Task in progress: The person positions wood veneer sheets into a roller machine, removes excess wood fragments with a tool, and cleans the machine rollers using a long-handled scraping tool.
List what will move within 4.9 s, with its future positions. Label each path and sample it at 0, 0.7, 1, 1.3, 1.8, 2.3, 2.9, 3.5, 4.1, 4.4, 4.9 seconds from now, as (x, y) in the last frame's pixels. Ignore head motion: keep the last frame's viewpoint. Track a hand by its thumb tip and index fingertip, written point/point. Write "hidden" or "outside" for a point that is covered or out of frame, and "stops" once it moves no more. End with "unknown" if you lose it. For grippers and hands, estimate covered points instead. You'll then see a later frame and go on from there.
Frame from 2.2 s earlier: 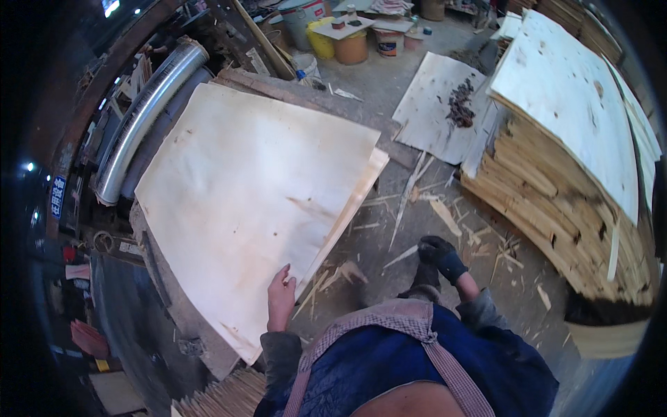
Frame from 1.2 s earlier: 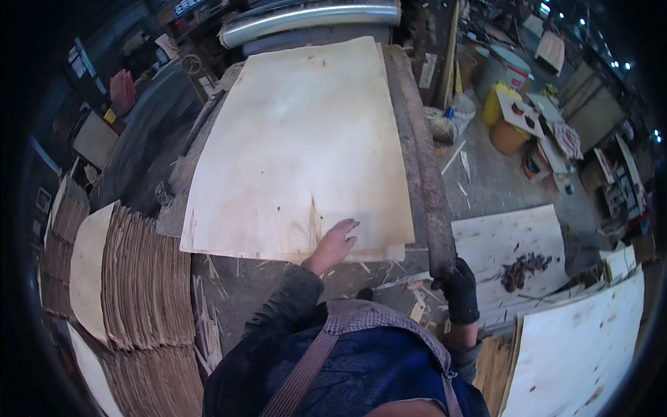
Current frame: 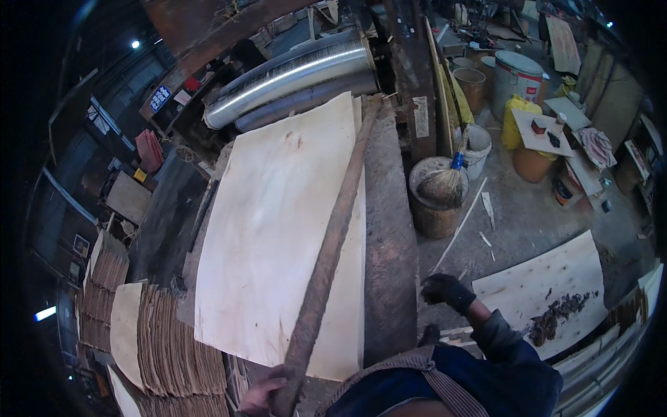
long brown wooden plank: (336, 235) (380, 227) (388, 191) (383, 166) stops
long-handled metal scraper: hidden hidden hidden hidden hidden hidden (468, 136) (468, 136) (464, 144) (470, 144) (488, 150)
left hand: (283, 382)/(293, 370) (367, 377)/(367, 374) (378, 360)/(376, 359) (418, 273)/(413, 268) (485, 217)/(489, 216) (492, 204)/(495, 201) (429, 184)/(424, 180) (461, 152)/(454, 155) (475, 165)/(469, 175) (475, 161)/(469, 170) (474, 178)/(466, 184)
right hand: (430, 283)/(424, 283) (457, 294)/(453, 290) (490, 263)/(488, 265) (525, 265)/(521, 267) (540, 295)/(538, 293) (544, 279)/(541, 279) (503, 180)/(500, 181) (480, 138)/(479, 139) (462, 139)/(458, 141) (473, 143)/(471, 145) (498, 165)/(498, 161)

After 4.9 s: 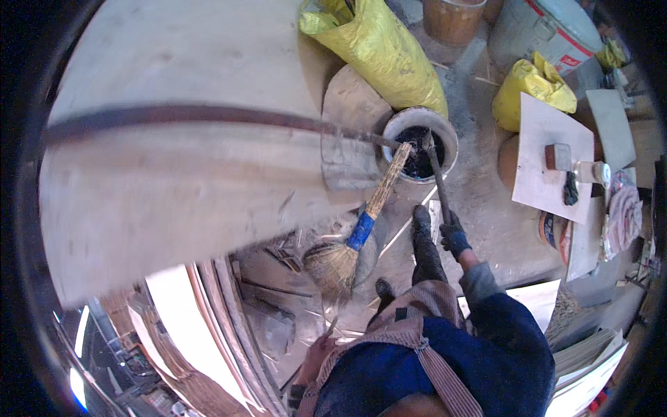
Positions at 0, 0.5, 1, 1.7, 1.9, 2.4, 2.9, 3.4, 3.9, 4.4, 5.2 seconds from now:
long-handled metal scraper: (439, 183) (429, 270) (444, 278) (292, 310) (240, 314) (194, 256) (204, 220) (198, 189) (217, 170) (195, 183) (167, 177)
left hand: (333, 344)/(329, 335) (309, 374)/(304, 362) (303, 373)/(299, 364) (221, 341)/(214, 333) (208, 321)/(199, 315) (206, 311)/(195, 308) stops
right hand: (442, 225)/(447, 210) (431, 310)/(427, 299) (440, 305)/(442, 314) (343, 372)/(347, 366) (287, 367)/(291, 360) (218, 275)/(220, 274) (238, 268)/(241, 262) (227, 243)/(232, 235) (240, 232)/(246, 223) (226, 241)/(225, 234) (207, 227)/(202, 221)

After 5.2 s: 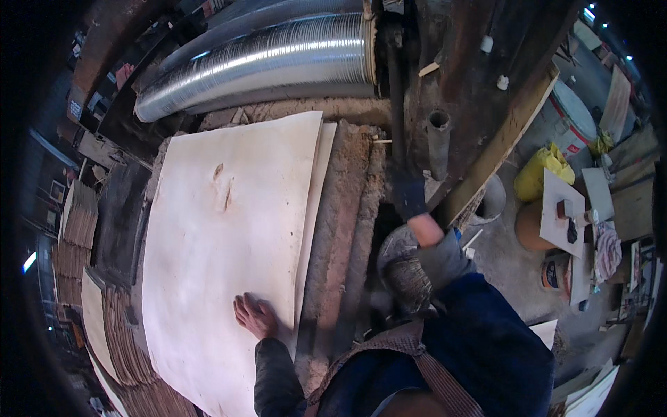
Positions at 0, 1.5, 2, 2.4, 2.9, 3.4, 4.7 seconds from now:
long-handled metal scraper: (397, 104) (396, 134) (372, 136) (374, 128) (394, 130) (380, 129) (384, 115)
right hand: (388, 173)/(389, 165) (417, 189)/(400, 191) (369, 194)/(357, 200) (378, 168)/(368, 179) (401, 183)/(386, 196) (386, 177)/(375, 187) (394, 144)/(398, 155)

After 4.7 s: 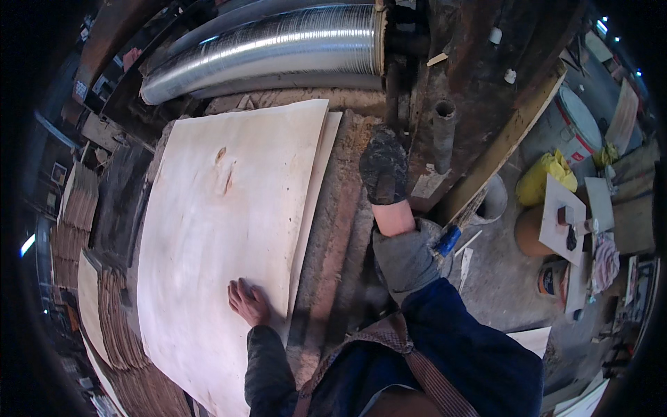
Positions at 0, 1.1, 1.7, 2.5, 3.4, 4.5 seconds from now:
long-handled metal scraper: (392, 104) (404, 102) (395, 118) (399, 131) (390, 123) (404, 91)
right hand: (400, 134)/(404, 145) (417, 115)/(404, 118) (397, 145)/(387, 153) (395, 157)/(386, 158) (389, 156)/(373, 164) (403, 117)/(393, 128)

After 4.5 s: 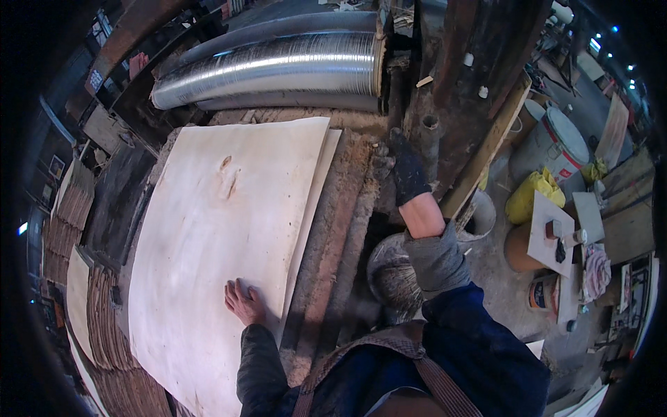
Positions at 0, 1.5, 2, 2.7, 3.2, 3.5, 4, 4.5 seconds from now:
long-handled metal scraper: (396, 109) (396, 101) (400, 139) (388, 122) (399, 117) (391, 113) (400, 134) (392, 142)
right hand: (395, 132)/(386, 141) (402, 127)/(389, 131) (402, 177)/(395, 178) (388, 151)/(381, 156) (398, 132)/(388, 137) (388, 133)/(379, 138) (411, 169)/(393, 170) (398, 184)/(387, 187)

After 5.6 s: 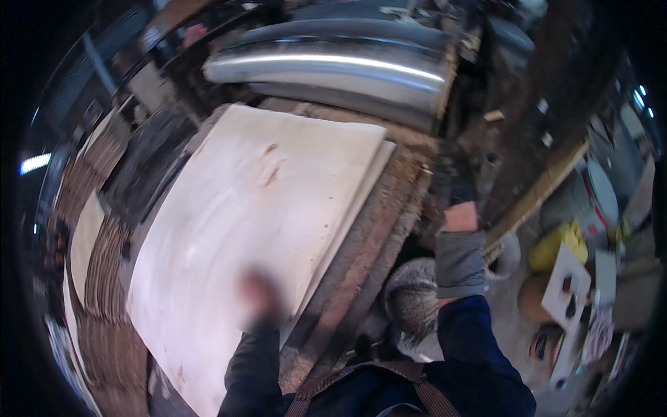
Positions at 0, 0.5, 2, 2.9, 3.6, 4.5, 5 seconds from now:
long-handled metal scraper: (446, 151) (444, 259) outside (192, 386) (190, 376) (148, 366) (120, 316)
left hand: (260, 286)/(254, 273) (269, 284)/(260, 273) outside outside (210, 410)/(211, 406) (173, 403)/(173, 401) (138, 372)/(140, 370)
right hand: (457, 160)/(452, 159) (455, 308)/(448, 313) outside (237, 416)/(237, 412) outside (168, 404)/(169, 398) (132, 347)/(134, 344)

